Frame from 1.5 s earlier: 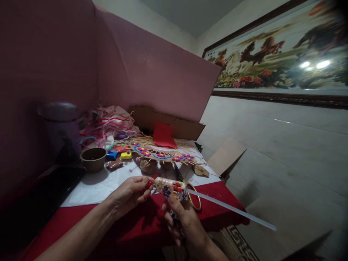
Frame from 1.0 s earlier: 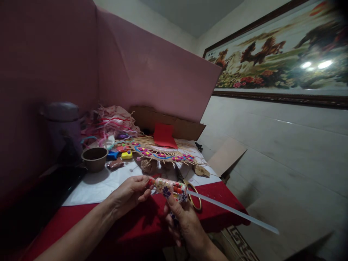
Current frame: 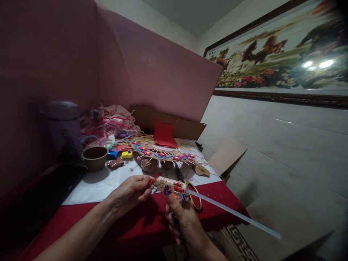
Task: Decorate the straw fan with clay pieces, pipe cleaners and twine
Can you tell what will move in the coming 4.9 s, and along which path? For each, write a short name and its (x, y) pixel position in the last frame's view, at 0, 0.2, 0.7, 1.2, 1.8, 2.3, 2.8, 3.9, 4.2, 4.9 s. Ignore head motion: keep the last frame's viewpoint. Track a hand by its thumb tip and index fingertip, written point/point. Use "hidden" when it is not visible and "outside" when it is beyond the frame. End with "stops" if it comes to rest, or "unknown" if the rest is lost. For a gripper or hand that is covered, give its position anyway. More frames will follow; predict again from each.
floral-patterned hot glue gun: (172, 190) (172, 190) (171, 188) (171, 189) (171, 189) (173, 187) (222, 174) (213, 178) stops
small red clay bead: (152, 181) (152, 181) (151, 181) (151, 181) (151, 182) (151, 182) (150, 182) (144, 174) (143, 173) (140, 169)
left hand: (154, 179)/(154, 185) (154, 179)/(153, 186) (154, 179)/(153, 186) (154, 179)/(153, 186) (154, 179)/(153, 185) (155, 179)/(154, 185) (153, 179)/(151, 184) (146, 170)/(141, 168) (147, 168)/(141, 168) (144, 165)/(137, 166)
right hand: (170, 193)/(167, 212) (170, 193)/(166, 211) (170, 192)/(165, 208) (169, 192)/(164, 207) (168, 192)/(164, 209) (174, 192)/(167, 204) (218, 179)/(218, 175) (172, 167)/(171, 157) (182, 163)/(179, 157) (179, 164)/(179, 167)

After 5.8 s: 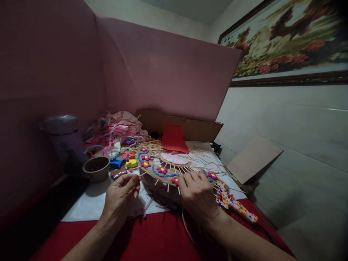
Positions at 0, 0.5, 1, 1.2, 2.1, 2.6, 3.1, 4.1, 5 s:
left hand: (141, 176)/(138, 178) (140, 175)/(137, 177) (141, 175)/(136, 177) (141, 175)/(135, 176) (141, 172)/(137, 175) (143, 172)/(139, 175) (143, 172)/(139, 176) (143, 171)/(139, 174) (140, 168)/(139, 175)
right hand: (181, 179)/(181, 184) (179, 180)/(181, 185) (179, 181)/(179, 184) (179, 181)/(179, 184) (162, 180)/(172, 178) (149, 171)/(145, 172) (146, 171)/(145, 173) stops

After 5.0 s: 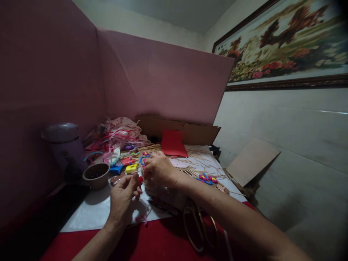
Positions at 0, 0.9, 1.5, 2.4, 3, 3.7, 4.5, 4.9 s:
left hand: (140, 174)/(139, 181) (144, 176)/(140, 180) (144, 177)/(141, 181) (145, 177)/(140, 182) (132, 173)/(132, 180) (132, 171)/(130, 176) (134, 171)/(132, 177) (134, 171)/(131, 177)
right hand: (146, 177)/(146, 178) (145, 176)/(146, 178) (146, 175)/(146, 178) (146, 176)/(146, 178) (148, 175)/(144, 177) (142, 170)/(139, 170) stops

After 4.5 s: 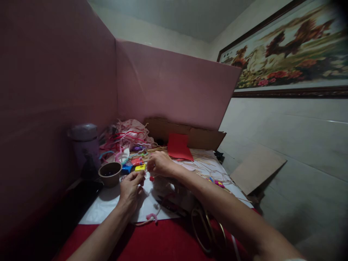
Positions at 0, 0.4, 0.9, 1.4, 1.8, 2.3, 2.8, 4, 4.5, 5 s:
left hand: (146, 170)/(143, 176) (146, 170)/(143, 176) (147, 170)/(143, 175) (147, 170)/(143, 176) (147, 169)/(143, 175) (146, 174)/(143, 178) (155, 179)/(150, 179) stops
right hand: (151, 169)/(148, 170) (151, 168)/(148, 170) (151, 168)/(148, 171) (151, 169)/(148, 171) (151, 169)/(148, 171) (158, 169)/(154, 171) (160, 176)/(156, 176) stops

